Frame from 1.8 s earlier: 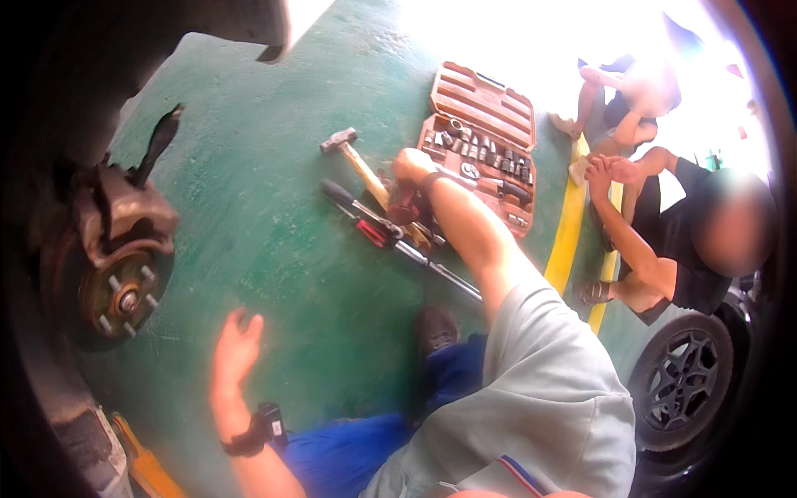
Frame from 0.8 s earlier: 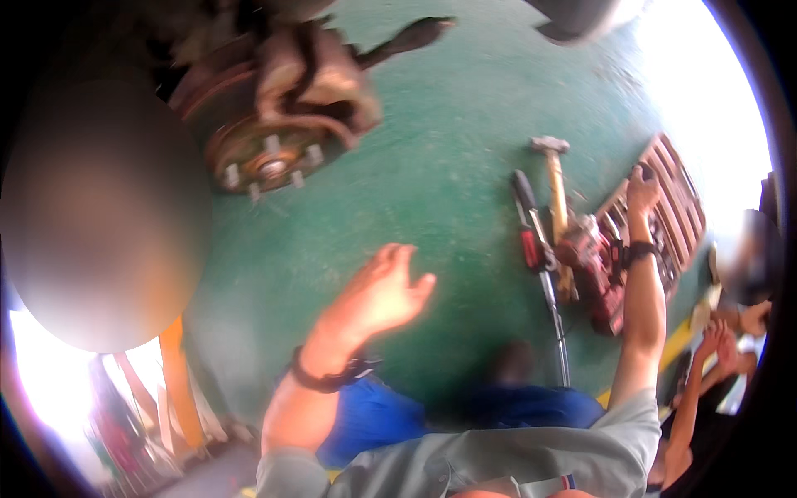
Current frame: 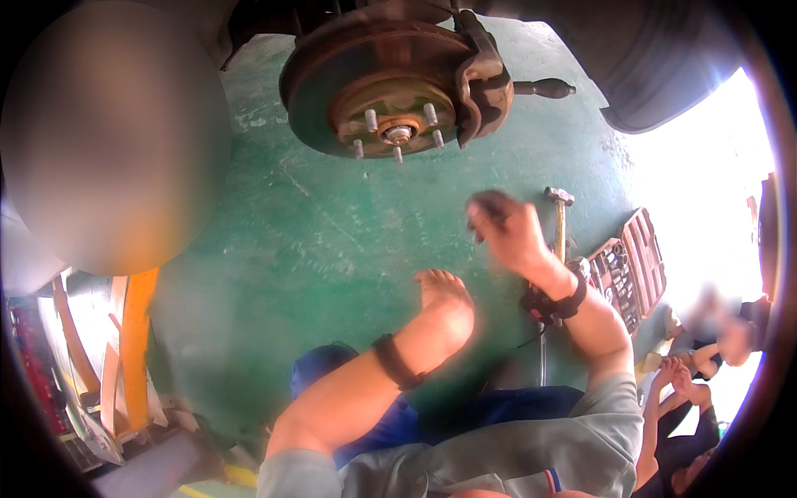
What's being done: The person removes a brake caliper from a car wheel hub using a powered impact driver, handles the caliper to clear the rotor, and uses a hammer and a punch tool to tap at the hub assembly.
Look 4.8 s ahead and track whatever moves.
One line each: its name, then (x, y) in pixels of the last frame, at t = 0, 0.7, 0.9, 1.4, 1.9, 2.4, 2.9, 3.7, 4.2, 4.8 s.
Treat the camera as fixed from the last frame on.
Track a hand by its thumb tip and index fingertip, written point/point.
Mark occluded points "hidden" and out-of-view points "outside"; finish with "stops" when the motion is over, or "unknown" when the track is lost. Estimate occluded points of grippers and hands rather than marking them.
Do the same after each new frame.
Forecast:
left hand: (445, 314)/(442, 289) (437, 315)/(436, 292) (458, 303)/(447, 286) (369, 125)/(378, 144) (383, 109)/(378, 161) (377, 104)/(377, 153) (377, 108)/(381, 156) (369, 113)/(376, 163) (366, 111)/(381, 149) (380, 128)/(385, 168)
right hand: (479, 203)/(477, 202) (499, 128)/(501, 143) (456, 107)/(444, 136) (439, 104)/(443, 129) (431, 103)/(439, 135) (429, 101)/(438, 136) (430, 100)/(435, 138) (424, 104)/(424, 134) (424, 103)/(420, 133) (431, 101)/(426, 126)

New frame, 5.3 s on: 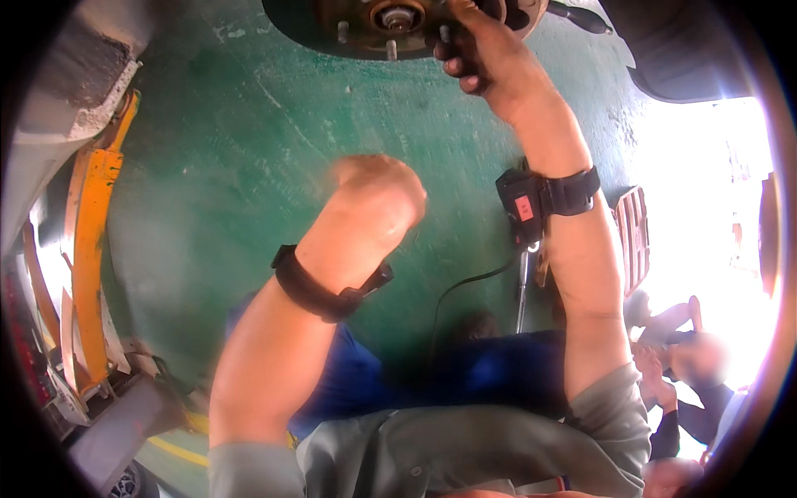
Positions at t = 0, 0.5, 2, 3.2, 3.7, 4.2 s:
red cordless impact wrench: (593, 268) (593, 268) (593, 268) (572, 264) (504, 293) (485, 293)
wooden-handled hammer: (568, 187) (568, 187) (568, 187) (568, 187) (568, 187) (561, 211)
red-handled screwdriver: hidden hidden (538, 216) (511, 189) stops
left hand: (427, 196)/(397, 197) (406, 205)/(379, 214) (414, 193)/(374, 189) (417, 198)/(379, 183) (394, 193)/(361, 177) (392, 191)/(359, 172)
right hand: outside/(446, 29) outside/(449, 28) (523, 259)/(533, 260) (551, 267)/(571, 261) (496, 299)/(505, 290) (525, 280)/(538, 281)

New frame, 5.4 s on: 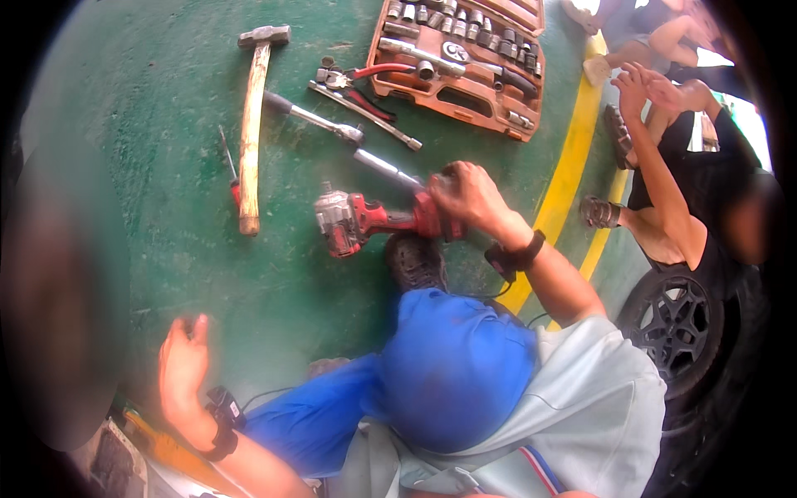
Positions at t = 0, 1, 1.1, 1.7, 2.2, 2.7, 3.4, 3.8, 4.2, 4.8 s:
red cordless impact wrench: (386, 219) (416, 213) (440, 202) (484, 168) (463, 200) stops
wooden-handled hammer: (253, 122) (253, 122) (253, 122) (253, 122) (254, 121) (319, 87) stops
red-handled pliers: (352, 81) (352, 81) (352, 81) (352, 81) (352, 81) (352, 81) (365, 77) (365, 99) (348, 87) (348, 87)
left hand: (199, 317)/(186, 320) (203, 324)/(189, 325) (205, 328)/(192, 329) (200, 320)/(183, 321) (206, 335)/(189, 333) (202, 346)/(186, 342) (205, 345)/(188, 342) (205, 351)/(189, 351) (209, 346)/(191, 346) (218, 345)/(202, 354)
right hand: (436, 189)/(449, 173) (407, 231)/(407, 195) (433, 221)/(435, 182) (479, 156)/(484, 136) (237, 188)/(243, 198) (352, 159)/(362, 153) (402, 89)/(412, 56) (398, 118)/(399, 107) (355, 157)/(348, 138) (274, 217)/(266, 193)

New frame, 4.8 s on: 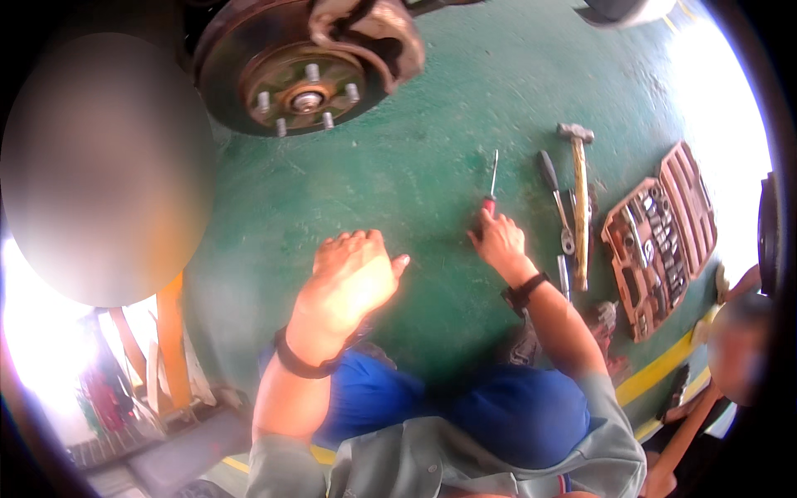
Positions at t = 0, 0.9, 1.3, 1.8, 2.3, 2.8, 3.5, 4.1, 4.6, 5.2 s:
wooden-handled hammer: (580, 199) (580, 199) (580, 199) (580, 199) (580, 199) (580, 199) (580, 199) (580, 199) (591, 192) (558, 160)
red-handled screwdriver: (489, 203) (536, 241) stops
black-handled impact screwdriver (punch): (446, 2) outside (571, 10) (377, 171) (370, 184) (368, 182) (357, 175) (395, 189) (375, 192) (383, 175)
left hand: (401, 261)/(370, 251) (421, 255)/(405, 247) (445, 233)/(419, 234) (373, 146)/(396, 163) (361, 147)/(384, 174) (350, 148)/(381, 153) (343, 161)/(349, 151) (393, 199)/(397, 132) (382, 202)/(382, 184) (400, 184)/(396, 169)
right hand: (473, 234)/(484, 216) (462, 27)/outside (578, 39)/(599, 35) (369, 200)/(387, 191) (369, 195)/(379, 219) (371, 202)/(372, 205) (352, 199)/(354, 188) (392, 187)/(376, 164) (577, 169)/(588, 177) (556, 146)/(563, 142)

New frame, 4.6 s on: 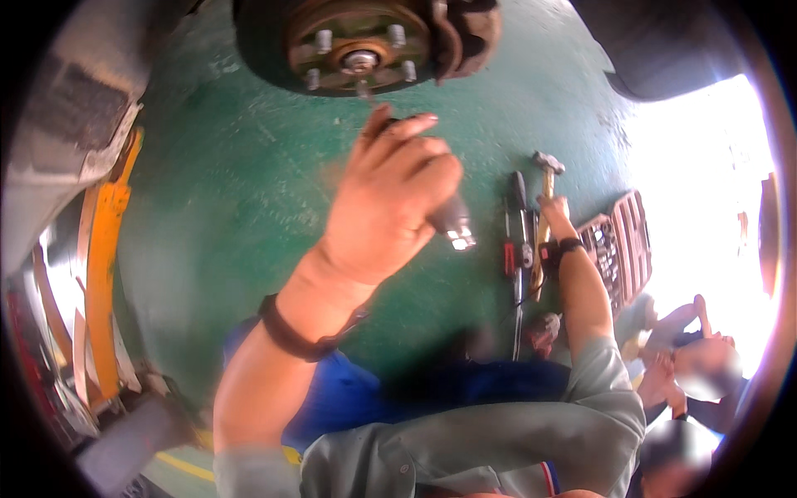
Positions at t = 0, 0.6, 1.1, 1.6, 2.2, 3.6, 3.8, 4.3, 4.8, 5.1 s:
wooden-handled hammer: (545, 214) (548, 184) (551, 262) (548, 273) (531, 284) (537, 265) (553, 273) (532, 275) stops
black-handled impact screwdriver (punch): (426, 181) (441, 164) (442, 162) (454, 154) (452, 159) (461, 157) (459, 159) (452, 165) stops
left hand: (420, 191)/(436, 174) (441, 177)/(454, 163) (443, 171)/(454, 154) (445, 168)/(459, 159) (449, 173)/(462, 162) (468, 161)/(470, 166) (465, 164)/(467, 168) (462, 168)/(464, 177) (446, 184)/(454, 174) (449, 182)/(456, 172)
right hand: (534, 192)/(541, 200) (538, 171)/(544, 169) (504, 257)/(518, 254) (513, 255)/(514, 257) (498, 262)/(505, 254) (510, 249)/(513, 254) (513, 244)/(514, 248) (497, 254)/(498, 254) (490, 269)/(498, 244) (496, 257)/(500, 250)

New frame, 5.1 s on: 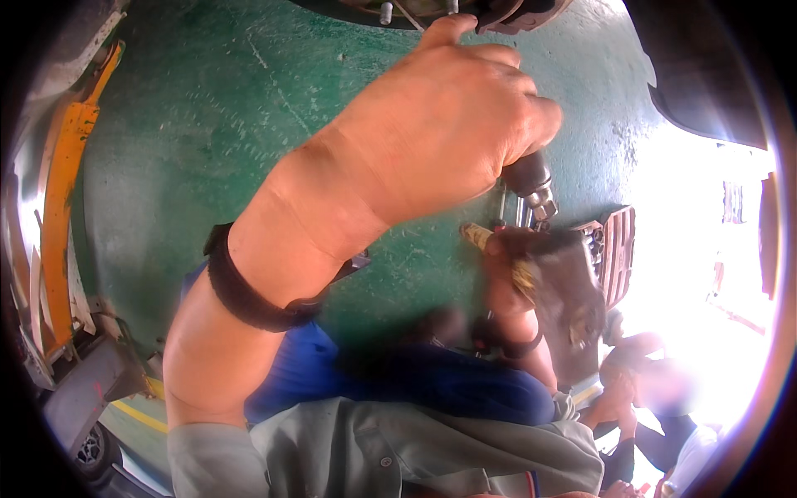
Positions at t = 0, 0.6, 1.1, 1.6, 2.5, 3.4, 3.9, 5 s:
wooden-handled hammer: (526, 274) (550, 289) (521, 272) (548, 275) (559, 232) (526, 237) (527, 258) (515, 305)
black-handled impact screwdriver (punch): (498, 124) (510, 121) (496, 121) (497, 128) (463, 113) (444, 110) (446, 120) (454, 115)
left hand: (485, 144)/(505, 133) (499, 142)/(523, 131) (493, 135)/(515, 131) (497, 139)/(525, 131) (461, 94)/(461, 80) (448, 87)/(447, 64) (451, 84)/(452, 71) (460, 72)/(460, 68)
right hand: (498, 243)/(504, 237) (511, 247)/(520, 256) (493, 242)/(501, 235) (503, 229)/(517, 219) (504, 204)/(513, 188) (464, 211)/(483, 190) (469, 231)/(476, 215) (482, 259)/(497, 259)

